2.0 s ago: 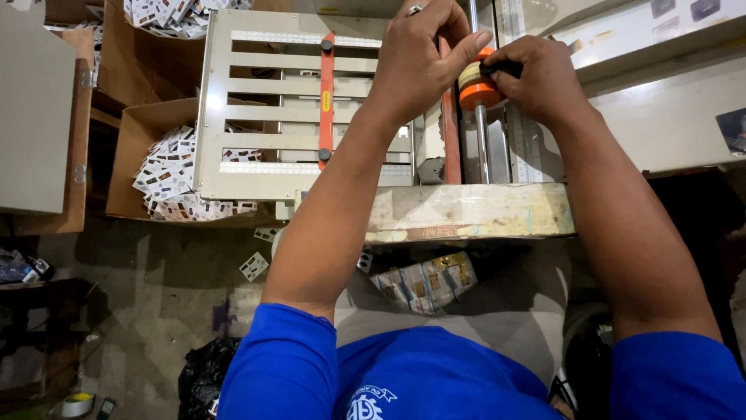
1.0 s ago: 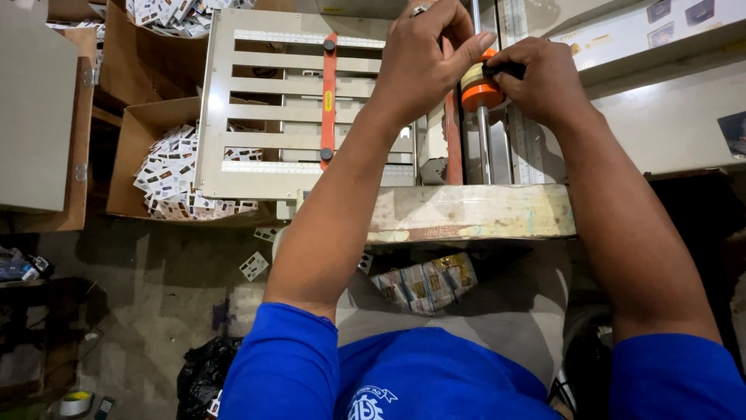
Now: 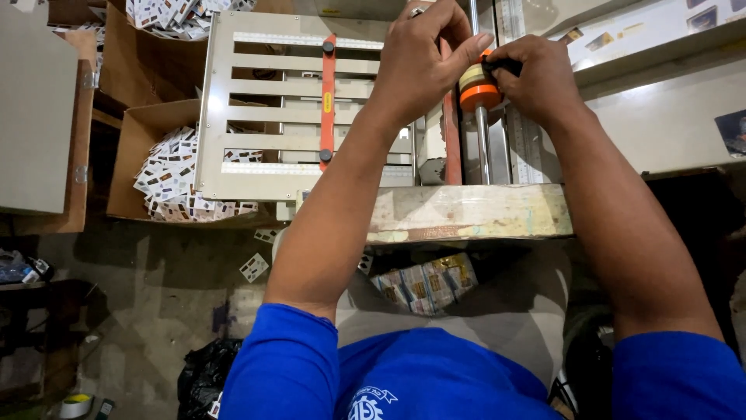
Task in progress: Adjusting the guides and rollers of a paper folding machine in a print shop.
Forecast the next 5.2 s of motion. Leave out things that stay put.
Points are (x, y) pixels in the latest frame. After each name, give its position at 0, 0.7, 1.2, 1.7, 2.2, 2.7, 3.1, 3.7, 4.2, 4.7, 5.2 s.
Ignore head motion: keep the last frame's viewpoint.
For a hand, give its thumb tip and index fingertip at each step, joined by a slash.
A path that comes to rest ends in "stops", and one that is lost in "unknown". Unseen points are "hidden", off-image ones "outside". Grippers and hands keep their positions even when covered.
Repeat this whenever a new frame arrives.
small black pad: (504, 66) (493, 66) (495, 65) (488, 66) (494, 59) (500, 61) stops
left hand: (486, 38)/(459, 40) (479, 36)/(452, 37) (477, 39)/(456, 35) (464, 46)/(442, 45) (477, 31)/(454, 32) (486, 32)/(456, 36) (487, 35)/(457, 41) stops
right hand: (495, 72)/(493, 56) (486, 77)/(482, 61) (489, 79)/(478, 59) (483, 77)/(479, 63) (489, 71)/(488, 49) (495, 73)/(492, 51) (496, 73)/(492, 53) stops

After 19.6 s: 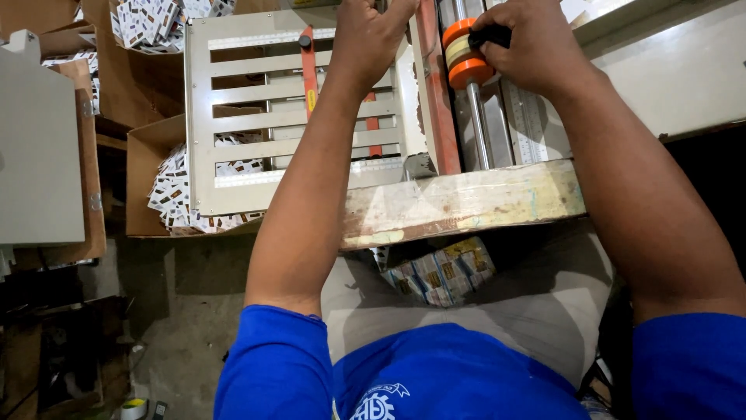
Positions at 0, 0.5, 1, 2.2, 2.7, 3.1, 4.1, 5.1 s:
small black pad: (490, 36) (491, 37) (500, 32) (472, 45) (472, 44) (470, 45) stops
left hand: outside/(401, 2) outside/(401, 4) outside (406, 4)/outside (405, 5)/outside (402, 5)/outside (401, 8)/outside (396, 8)/outside
right hand: (483, 49)/(481, 25) (485, 49)/(481, 30) (499, 47)/(490, 20) (477, 62)/(465, 44) (476, 64)/(463, 45) (476, 63)/(463, 46) (472, 61)/(456, 46) (474, 62)/(453, 45)

